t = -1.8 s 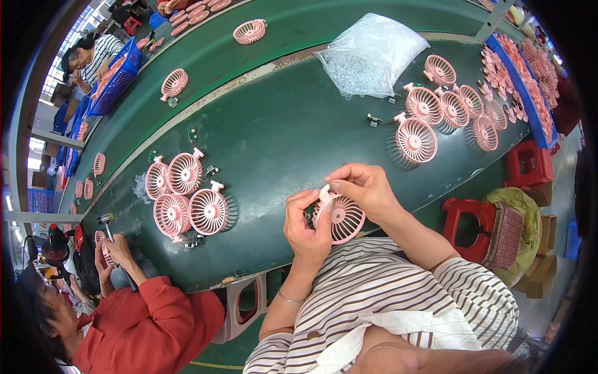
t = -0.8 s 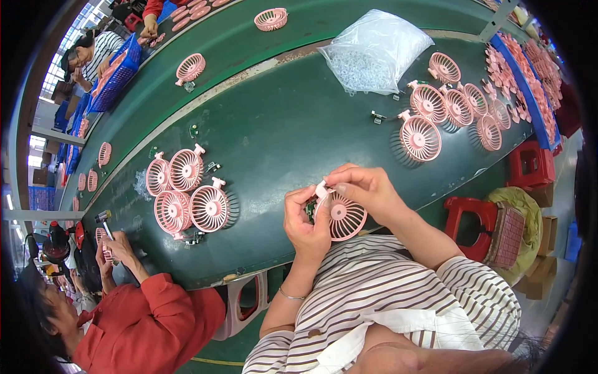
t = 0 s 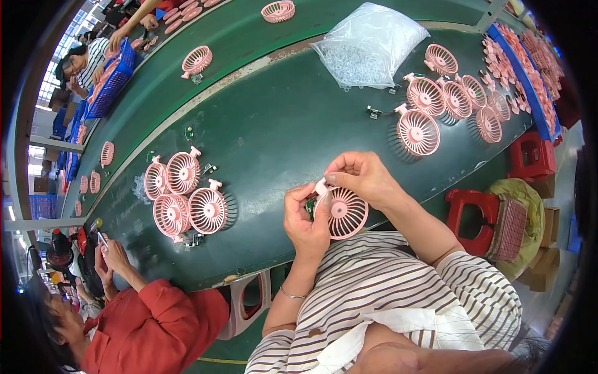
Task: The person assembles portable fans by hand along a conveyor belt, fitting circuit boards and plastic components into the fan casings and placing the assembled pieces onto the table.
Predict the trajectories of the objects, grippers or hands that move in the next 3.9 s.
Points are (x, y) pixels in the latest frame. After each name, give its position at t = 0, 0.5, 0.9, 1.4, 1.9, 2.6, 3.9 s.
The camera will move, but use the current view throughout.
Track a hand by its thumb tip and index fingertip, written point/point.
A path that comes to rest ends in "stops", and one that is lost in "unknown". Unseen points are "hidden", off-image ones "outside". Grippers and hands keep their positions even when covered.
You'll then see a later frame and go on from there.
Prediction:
pink fan casing with circuit board: (342, 213) (344, 213) (340, 214) (339, 214) (339, 214) (343, 210) (466, 78)
pink fan casing with circuit board: (196, 61) (196, 61) (196, 61) (196, 61) (196, 61) (196, 61) (270, 18)
left hand: (328, 196)/(311, 185) (329, 197)/(313, 186) (326, 197)/(311, 186) (325, 197)/(312, 188) (326, 196)/(310, 181) (328, 192)/(317, 180) (275, 34)/(268, 30)
right hand: (328, 177)/(327, 174) (329, 177)/(329, 175) (333, 181)/(327, 178) (335, 187)/(328, 177) (338, 197)/(330, 185) (341, 192)/(331, 178) (432, 26)/(434, 22)

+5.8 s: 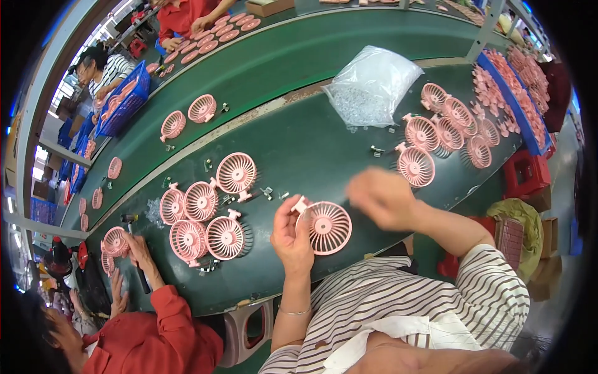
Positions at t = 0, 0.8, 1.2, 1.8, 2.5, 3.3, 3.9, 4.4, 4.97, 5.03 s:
pink fan casing with circuit board: (324, 227) (338, 236) (342, 235) (342, 235) (343, 237) (341, 237) (338, 235) (338, 237) (346, 238) (347, 238)
left hand: (310, 210)/(300, 193) (326, 218)/(316, 206) (333, 221)/(323, 209) (330, 220)/(319, 206) (329, 221)/(324, 208) (324, 220)/(321, 208) (325, 219)/(319, 207) (323, 221)/(316, 211) (326, 219)/(321, 209) (327, 220)/(322, 210)
right hand: (357, 197)/(354, 188) (368, 134)/(370, 132) (340, 195)/(340, 194) (336, 203)/(334, 202) (334, 206)/(334, 206) (335, 200)/(338, 198) (341, 216)/(330, 208) (338, 220)/(331, 211) stops

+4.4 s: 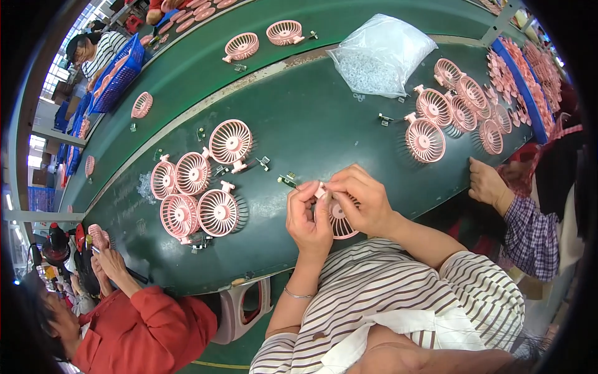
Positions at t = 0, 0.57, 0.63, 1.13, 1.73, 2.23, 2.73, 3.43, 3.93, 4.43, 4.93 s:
pink fan casing with circuit board: (340, 214) (345, 216) (346, 215) (392, 68) (417, 75) (435, 81) stops
pink fan casing with circuit board: (242, 47) (242, 47) (242, 47) (266, 34) (263, 85) (258, 136) stops
pink fan casing with circuit board: (284, 33) (284, 33) (284, 33) (284, 33) (339, 38) (366, 143) (375, 192) (409, 219) (408, 217) (409, 214) (404, 215)
left hand: (323, 195)/(316, 184) (327, 193)/(321, 181) (328, 194)/(323, 183) (282, 52)/(275, 28) (293, 78)/(289, 77) (319, 174)/(317, 167) (341, 174)/(350, 160) (342, 194)/(341, 180) stops
right hand: (340, 195)/(332, 184) (340, 193)/(333, 186) (341, 193)/(334, 187) (405, 49)/(400, 46) (453, 83)/(453, 72) (361, 151)/(354, 146) (361, 146)/(361, 142) (354, 168)/(347, 166) (354, 170)/(346, 168) (358, 169)/(350, 169) (353, 174)/(347, 173)

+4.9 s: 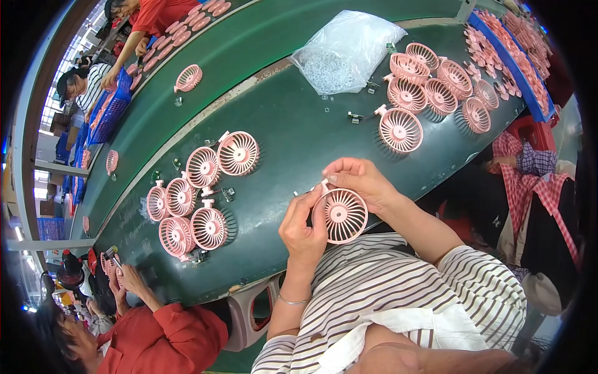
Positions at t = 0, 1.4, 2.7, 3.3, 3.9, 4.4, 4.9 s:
pink fan casing with circuit board: (340, 215) (336, 238) (354, 211) (339, 217) (334, 215) (300, 168) (405, 71)
left hand: (322, 198)/(318, 187) (295, 221)/(294, 210) (327, 197)/(330, 188) (322, 200)/(321, 190) (319, 200)/(317, 188) (281, 154)/(276, 147) (369, 69)/(356, 58)
right hand: (329, 176)/(324, 177) (321, 206)/(324, 211) (347, 196)/(338, 184) (340, 185)/(332, 183) (338, 196)/(332, 179) (350, 167)/(345, 154) (296, 109)/(292, 106)

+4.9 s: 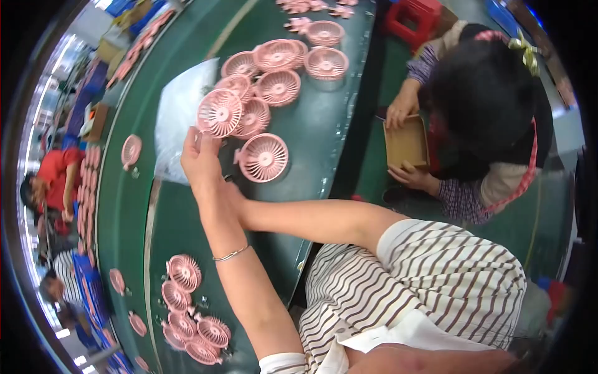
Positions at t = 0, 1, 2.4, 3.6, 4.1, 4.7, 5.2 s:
pink fan casing with circuit board: (176, 295) (199, 286) (195, 304) stops
pink fan casing with circuit board: (184, 272) (218, 265) (224, 279) stops
pink fan casing with circuit board: (220, 112) (226, 159) stops
pink fan casing with circuit board: (131, 150) (131, 150) (146, 152) (165, 282) (176, 325) (259, 298) (262, 298)
left hand: (201, 137)/(191, 133) (242, 265)/(226, 260) (141, 167)/(142, 169) (166, 282)/(163, 292) (175, 304)/(157, 297) (253, 280)/(233, 277) (257, 276)/(240, 274)
right hand: (200, 203)/(196, 203) (215, 200)/(216, 192) (212, 210)/(213, 205) (229, 240)/(231, 238) (235, 231)/(229, 232) (241, 263)/(235, 260) (243, 265)/(238, 261)

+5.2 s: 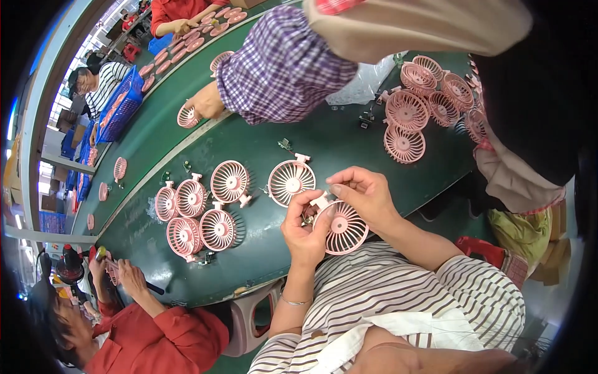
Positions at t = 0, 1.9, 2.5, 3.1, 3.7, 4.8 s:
pink fan casing with circuit board: (292, 182) (292, 182) (292, 182) (292, 182) (296, 168) (275, 173)
pink fan casing with circuit board: (340, 227) (332, 223) (366, 190) (390, 155) (396, 155) (396, 148)
pink fan casing with circuit board: (221, 63) (221, 63) (221, 63) (281, 137) (325, 215) (319, 236)
left hand: (331, 207)/(320, 193) (324, 206)/(305, 187) (281, 162)/(262, 150) (257, 131)/(250, 127) (309, 199)/(308, 194) (314, 215)/(304, 202)
right hand: (334, 187)/(330, 181) (334, 205)/(323, 191) (365, 170)/(360, 161) (392, 136)/(391, 134) (399, 137)/(396, 134) (321, 161)/(322, 159)

